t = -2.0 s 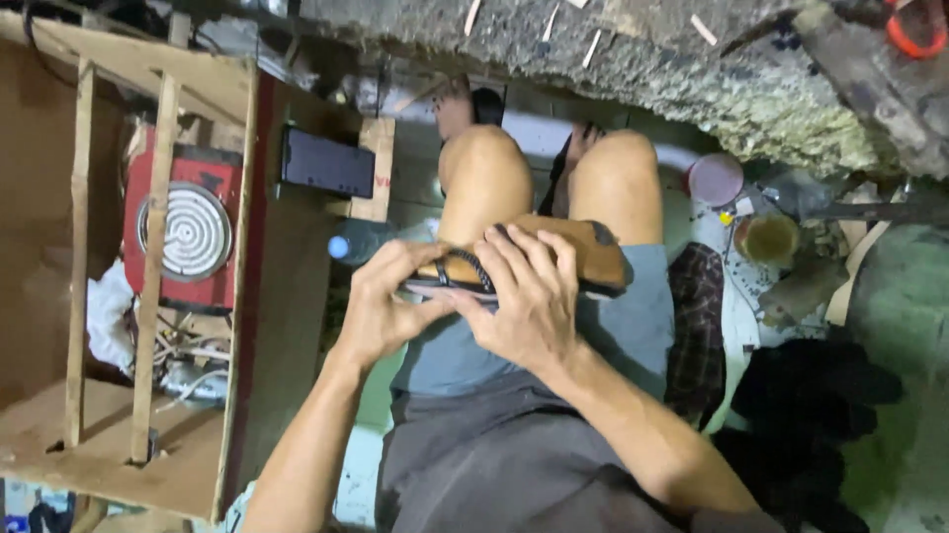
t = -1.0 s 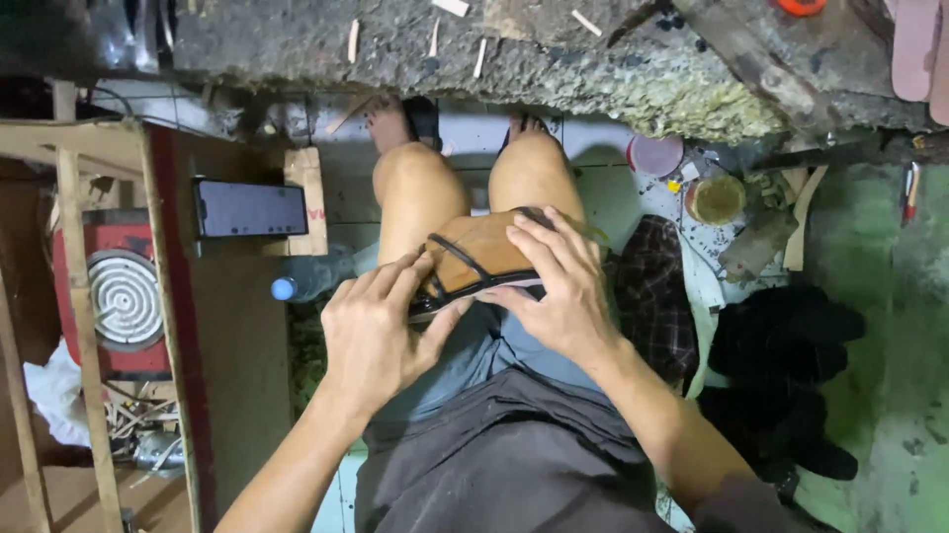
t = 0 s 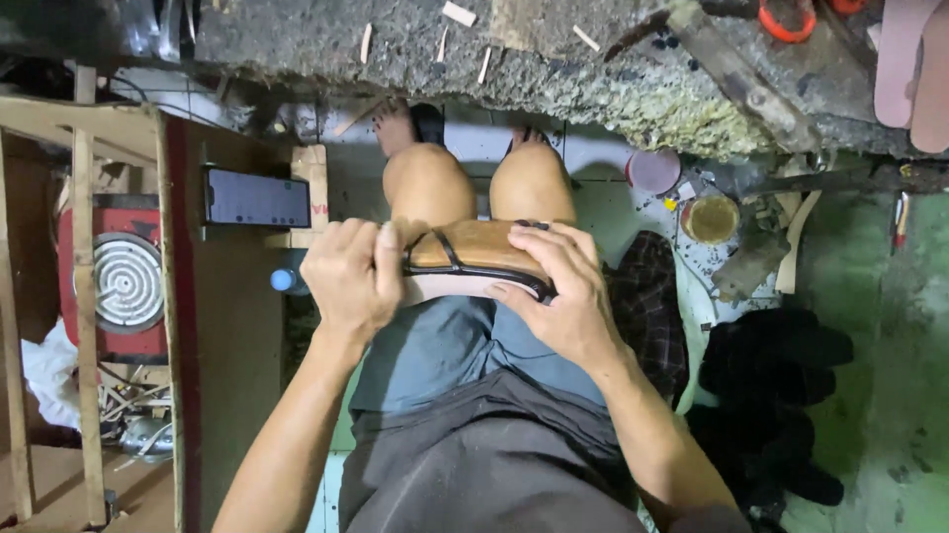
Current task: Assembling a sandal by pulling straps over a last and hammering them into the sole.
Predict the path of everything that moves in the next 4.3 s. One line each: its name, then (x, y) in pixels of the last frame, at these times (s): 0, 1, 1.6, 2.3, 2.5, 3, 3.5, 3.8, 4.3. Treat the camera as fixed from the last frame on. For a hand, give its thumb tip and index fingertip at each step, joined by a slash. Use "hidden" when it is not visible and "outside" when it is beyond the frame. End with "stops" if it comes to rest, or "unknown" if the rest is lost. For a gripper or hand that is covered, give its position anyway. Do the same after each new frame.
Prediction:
wooden shoe last: (474, 244) (428, 264) (450, 382) (427, 394) (367, 387) (369, 374) (409, 379) (449, 399) (499, 446)
black sandal with braided strap: (452, 280) (401, 263) (473, 328) (399, 370) (359, 356) (363, 333) (377, 273) (261, 237) (462, 134)
left hand: (388, 233)/(384, 260) (383, 227)/(370, 211) (463, 315)/(439, 267) (326, 300)/(361, 287) (253, 274)/(303, 233) (308, 266)/(333, 237) (444, 354)/(411, 286) (341, 292)/(310, 242) (477, 281)/(465, 247)
right hand: (489, 287)/(510, 239) (466, 339)/(480, 282) (483, 323)/(496, 268) (498, 375)/(463, 305) (440, 382)/(434, 318) (419, 382)/(416, 298) (454, 384)/(463, 279) (511, 421)/(483, 342) (493, 308)/(485, 282)

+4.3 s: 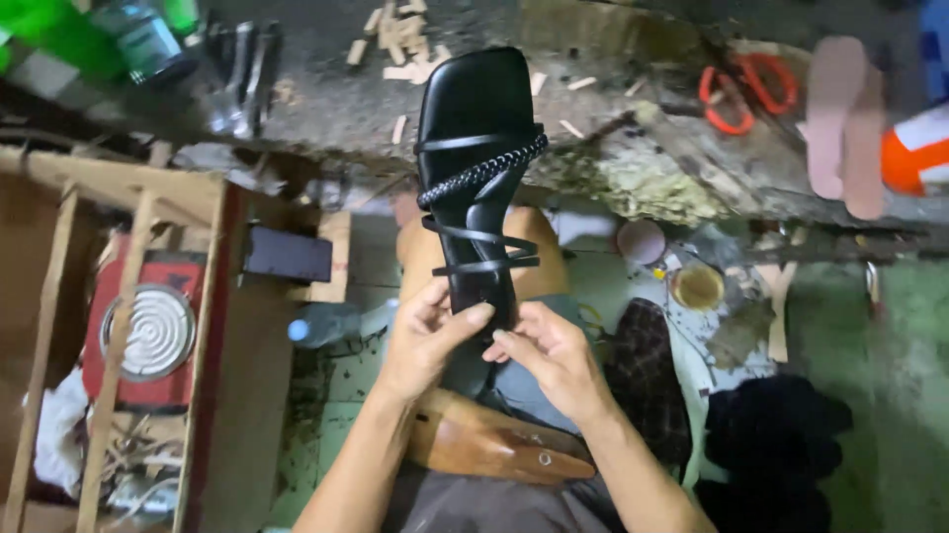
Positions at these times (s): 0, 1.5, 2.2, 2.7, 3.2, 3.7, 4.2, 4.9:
black sandal with braided strap: (477, 192) (510, 292) (810, 43) hidden hidden hidden hidden hidden
left hand: (486, 311)/(476, 282) (511, 353)/(521, 352) (486, 316)/(494, 297) (477, 292)/(481, 285) (482, 274)/(485, 267) (484, 276)/(488, 276) (480, 277)/(484, 274) (465, 280)/(485, 265)
right hand: (499, 338)/(492, 317) (528, 350)/(521, 327) (805, 137)/(820, 108) outside outside (690, 28)/(697, 11) outside (633, 231)/(627, 213)

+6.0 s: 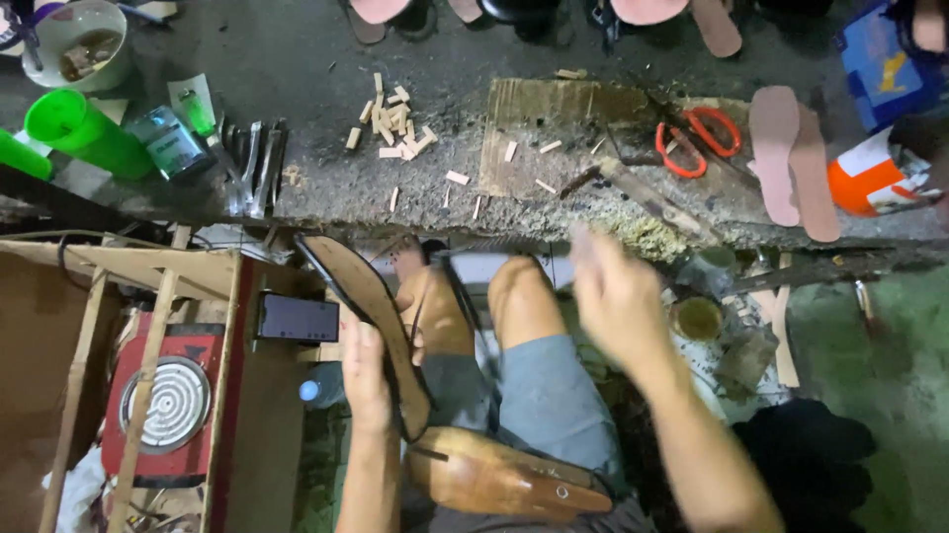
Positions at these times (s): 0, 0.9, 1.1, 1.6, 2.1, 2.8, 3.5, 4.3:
wooden shoe last: (504, 474) (504, 474) (504, 474) (504, 474) (482, 395) (484, 310) (492, 318) (493, 321)
black-edged sandal footbed: (371, 326) (418, 286) (399, 322) (362, 382) (413, 384) (459, 349) (469, 369) (471, 366)
pink sole-shaped sheet: hidden (458, 233) (448, 193) (558, 117) stops
bunch of black straps: (445, 296) (434, 257) (436, 222) (639, 160) stops
left hand: (373, 332)/(361, 296) (431, 312)/(401, 276) (397, 330)/(385, 296) (355, 382)/(371, 334) (417, 388)/(427, 370) (387, 371)/(383, 365) (380, 375)/(381, 367) (377, 376)/(374, 367)
right hand: (569, 265)/(570, 246) (449, 326)/(455, 305) (452, 299)/(462, 287) (538, 301)/(525, 267) (510, 436)/(510, 378) (547, 315)/(547, 282) (550, 344)/(553, 297) (546, 343)/(548, 317)

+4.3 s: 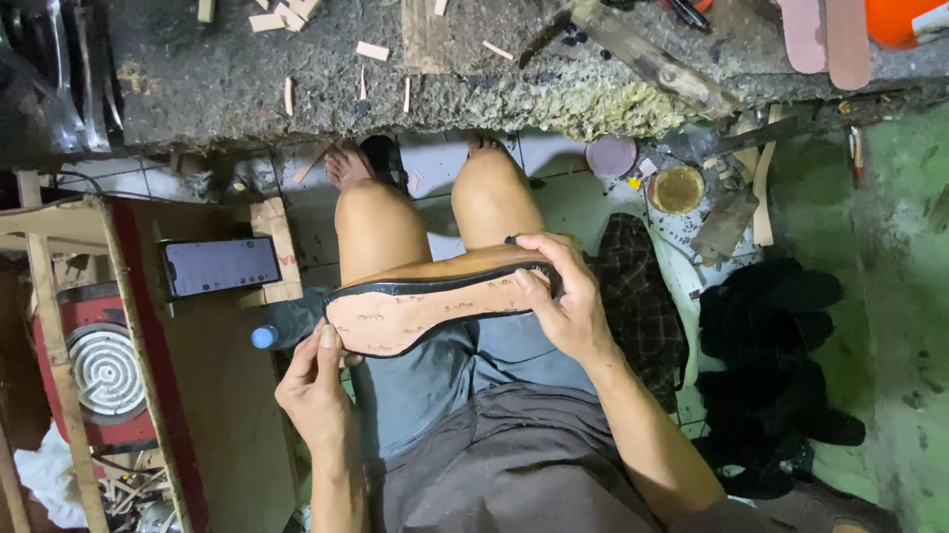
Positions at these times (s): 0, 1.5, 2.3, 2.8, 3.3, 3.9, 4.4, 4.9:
wooden shoe last: (452, 266) (406, 320) (479, 293) (429, 341) (436, 340) (524, 393) (538, 359) (528, 371)
black-edged sandal footbed: (437, 308) (386, 397) (417, 309) (334, 288) (338, 251) (489, 300) (508, 275) (506, 277)
bunch of black straps: (687, 13) (687, 13) (687, 13) (687, 13) (687, 13) (687, 13) outside outside
black elastic band: (513, 240) (427, 335) (533, 393) (510, 432) (511, 437) hidden hidden hidden
left hand: (329, 332)/(326, 319) (425, 366)/(369, 271) (408, 367)/(338, 286) (409, 326)/(417, 276) (413, 327)/(417, 268) (519, 365)/(500, 325) (529, 341)/(491, 316) (508, 297)/(482, 257)
right hand: (523, 274)/(524, 240) (473, 338)/(462, 327) (567, 382)/(560, 331) (472, 427)/(500, 359) (487, 460)/(503, 357) (534, 318)/(535, 288) outside outside

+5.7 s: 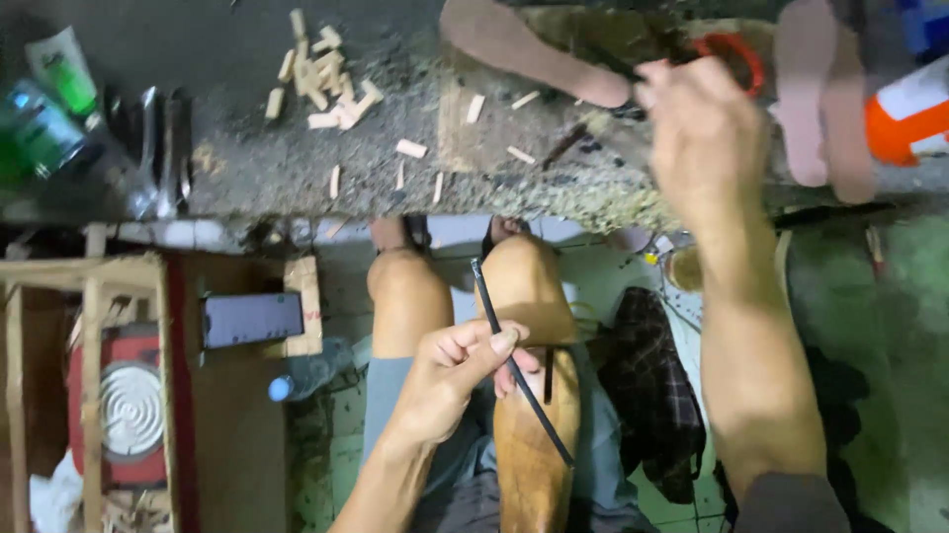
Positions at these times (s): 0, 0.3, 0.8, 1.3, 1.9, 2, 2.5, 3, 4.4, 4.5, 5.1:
wooden shoe last: (534, 444) (534, 444) (534, 444) (534, 444) (534, 444) (546, 512) outside outside outside outside outside
black-edged sandal footbed: (516, 356) (516, 356) (516, 356) (516, 356) (516, 356) (522, 383) outside (495, 501) (404, 432) (398, 433) (406, 455)
bunch of black straps: (660, 62) (618, 143) stops
single thin black strap: (519, 370) (487, 355) (522, 392) (547, 440) (540, 421) (549, 444) (563, 476) (556, 460) (455, 487) (448, 489) (439, 506)
left hand: (511, 337)/(524, 361) (477, 345)/(495, 351) (500, 385)/(509, 394) (528, 462)/(541, 435) (492, 417)/(490, 416) (495, 434)/(496, 415) (497, 463)/(505, 451) (491, 433)/(499, 427) (423, 526)/(413, 419) (429, 504)/(405, 431) (416, 529)/(395, 446)
right hand: (649, 93)/(642, 75) (545, 330)/(526, 296) (573, 426)/(561, 412) (580, 441)/(575, 429) (589, 420)/(596, 417) (598, 430)/(608, 423) (626, 455)/(620, 426) (624, 440)/(629, 434) (482, 460)/(483, 444) (468, 465)/(466, 431) (460, 472)/(453, 474)

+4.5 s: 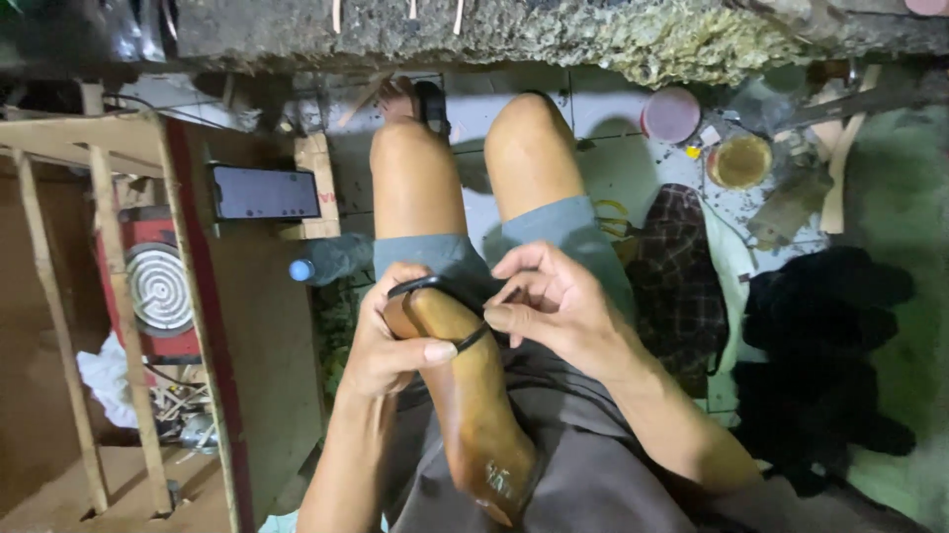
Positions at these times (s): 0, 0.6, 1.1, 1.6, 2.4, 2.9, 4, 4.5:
wooden shoe last: (472, 400) (476, 403) (466, 412) (458, 411) (435, 248) (518, 259) (469, 245) (539, 326)
black-edged sandal footbed: (420, 286) (435, 300) (431, 313) (468, 300) (367, 184) (481, 259) (431, 241) (516, 248)
single thin black strap: (472, 339) (462, 351) (505, 360) (486, 370) (424, 190) (472, 200) (459, 179) (530, 282)
black elastic band: hidden hidden hidden hidden hidden (536, 330) (500, 338) hidden
left hand: (452, 352)/(427, 285) (439, 371)/(417, 297) (484, 386)/(452, 312) (441, 313)/(514, 289) (378, 212)/(452, 170) (422, 205)/(446, 181) (418, 210)/(499, 200) (504, 303)/(540, 317)
right hand: (494, 314)/(491, 285) (485, 317)/(477, 322) (511, 328)/(498, 320) (532, 348)/(511, 305) (497, 323)/(522, 265) (565, 288)/(503, 284) (494, 350)/(529, 258) (554, 250)/(565, 262)

